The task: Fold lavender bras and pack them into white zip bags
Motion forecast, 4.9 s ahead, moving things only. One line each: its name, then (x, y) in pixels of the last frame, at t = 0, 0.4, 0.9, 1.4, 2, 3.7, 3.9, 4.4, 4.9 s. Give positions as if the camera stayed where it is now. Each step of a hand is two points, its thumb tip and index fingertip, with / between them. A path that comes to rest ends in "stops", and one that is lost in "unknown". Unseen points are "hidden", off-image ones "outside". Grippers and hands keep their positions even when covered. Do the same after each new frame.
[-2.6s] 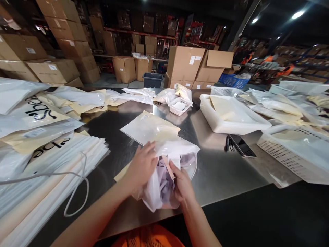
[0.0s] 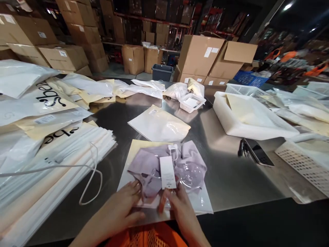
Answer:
lavender bra: (167, 168) (166, 167) (167, 167) (164, 167) (163, 167) (170, 177) (168, 177) (171, 178) (171, 176)
clear plastic double-cup bra insert: (177, 176) (177, 176) (179, 178) (180, 178) (175, 174) (293, 195) (263, 200) (264, 174) (173, 173)
left hand: (142, 205)/(144, 201) (154, 181)/(161, 167) (149, 185)/(154, 178) (160, 167)/(151, 150) (155, 173)/(157, 167) (127, 174)/(131, 170) (127, 174)/(131, 171) (138, 169)/(139, 161) (125, 166)/(124, 165)
right hand: (170, 185)/(171, 172) (189, 183)/(201, 176) (199, 174)/(200, 169) (199, 174)/(205, 167) (190, 175)/(200, 166) (325, 204)/outside (292, 204)/(288, 192) (274, 185)/(279, 182) (192, 166)/(192, 157)

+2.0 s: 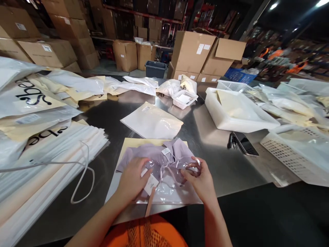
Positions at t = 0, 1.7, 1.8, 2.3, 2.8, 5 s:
lavender bra: (157, 161) (164, 171) (162, 171) (165, 172) (165, 170) (174, 169)
clear plastic double-cup bra insert: (169, 167) (273, 179) (248, 186) (249, 162) (167, 167) (172, 169)
left hand: (149, 168)/(150, 162) (121, 171)/(125, 167) (121, 171)/(125, 167) (133, 165)/(133, 158) (119, 164)/(118, 162) unknown
right hand: (183, 168)/(192, 159) (299, 184)/(305, 178) (272, 187)/(270, 177) (257, 171)/(262, 168) (185, 159)/(185, 150) (257, 153)/(247, 144)

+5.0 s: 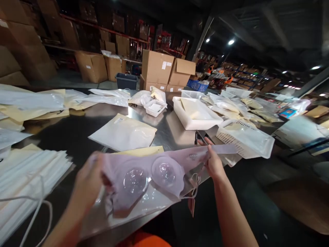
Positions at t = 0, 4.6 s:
white and cream zip bag: (131, 196) (136, 165)
lavender bra: (152, 175) (143, 176)
right hand: (208, 143)/(203, 138) (155, 228)/(153, 216)

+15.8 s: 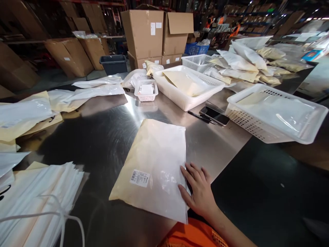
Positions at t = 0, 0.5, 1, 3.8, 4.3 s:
white and cream zip bag: (154, 168) (157, 166) (157, 167) hidden (161, 157)

